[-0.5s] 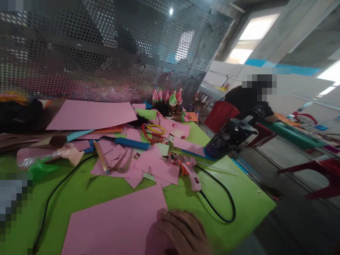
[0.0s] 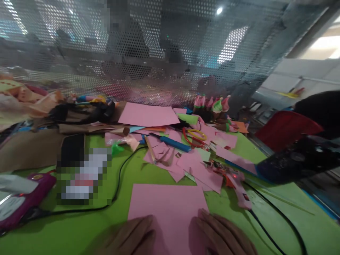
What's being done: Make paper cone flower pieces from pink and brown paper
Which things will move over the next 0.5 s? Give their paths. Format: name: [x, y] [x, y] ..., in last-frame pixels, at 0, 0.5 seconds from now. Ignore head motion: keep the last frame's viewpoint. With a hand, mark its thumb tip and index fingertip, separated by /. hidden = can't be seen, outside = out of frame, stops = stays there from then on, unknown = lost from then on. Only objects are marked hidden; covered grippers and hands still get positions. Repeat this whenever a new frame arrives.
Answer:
pink paper sheet: [166, 217] [167, 224]

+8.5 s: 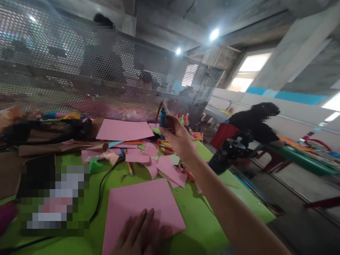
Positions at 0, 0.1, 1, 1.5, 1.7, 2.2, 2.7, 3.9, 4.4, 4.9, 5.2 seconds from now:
pink paper sheet: hidden [141, 212] [135, 220] [142, 218] [139, 219] [140, 220] [140, 221] [141, 220] [141, 214] [143, 215] [143, 216]
blue utility knife: [163, 118] [174, 134] [224, 218] [220, 239] [219, 242] [217, 247] [215, 244] [200, 254] [199, 253] outside outside
right hand: [160, 128]/[161, 116] [172, 141]/[169, 126] [236, 229]/[224, 211] [228, 249]/[218, 231] [230, 252]/[216, 234] outside/[214, 236] outside/[213, 236] outside/[200, 243] outside/[199, 243] outside/[193, 247] outside/[188, 250]

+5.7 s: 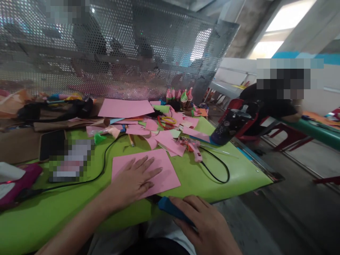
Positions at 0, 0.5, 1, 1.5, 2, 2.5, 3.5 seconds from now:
pink paper sheet: [144, 175] [145, 174] [146, 173] [145, 173] [146, 177] [145, 174] [148, 147]
blue utility knife: [171, 208] [166, 210] [147, 214] [137, 216] [174, 163] [162, 115] hidden
left hand: [152, 182]/[162, 169] [146, 182]/[154, 167] [146, 182]/[153, 166] [145, 182]/[153, 165] [142, 173]/[152, 164] [137, 169]/[136, 156] [125, 151]/[128, 145]
right hand: [180, 216]/[170, 200] [176, 219]/[166, 201] [160, 224]/[149, 205] [150, 224]/[138, 206] [178, 171]/[171, 156] [163, 118]/[164, 112] [193, 117]/[187, 117]

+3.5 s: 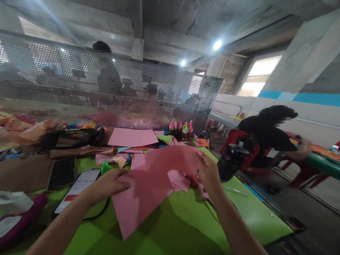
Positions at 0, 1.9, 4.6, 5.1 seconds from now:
pink paper sheet: [151, 181] [145, 222] [151, 210] [153, 210]
left hand: [129, 184]/[133, 177] outside/[155, 234] unknown
right hand: [193, 153]/[188, 152] [174, 243]/[158, 237] [183, 217]/[178, 202] [184, 217]/[178, 202]

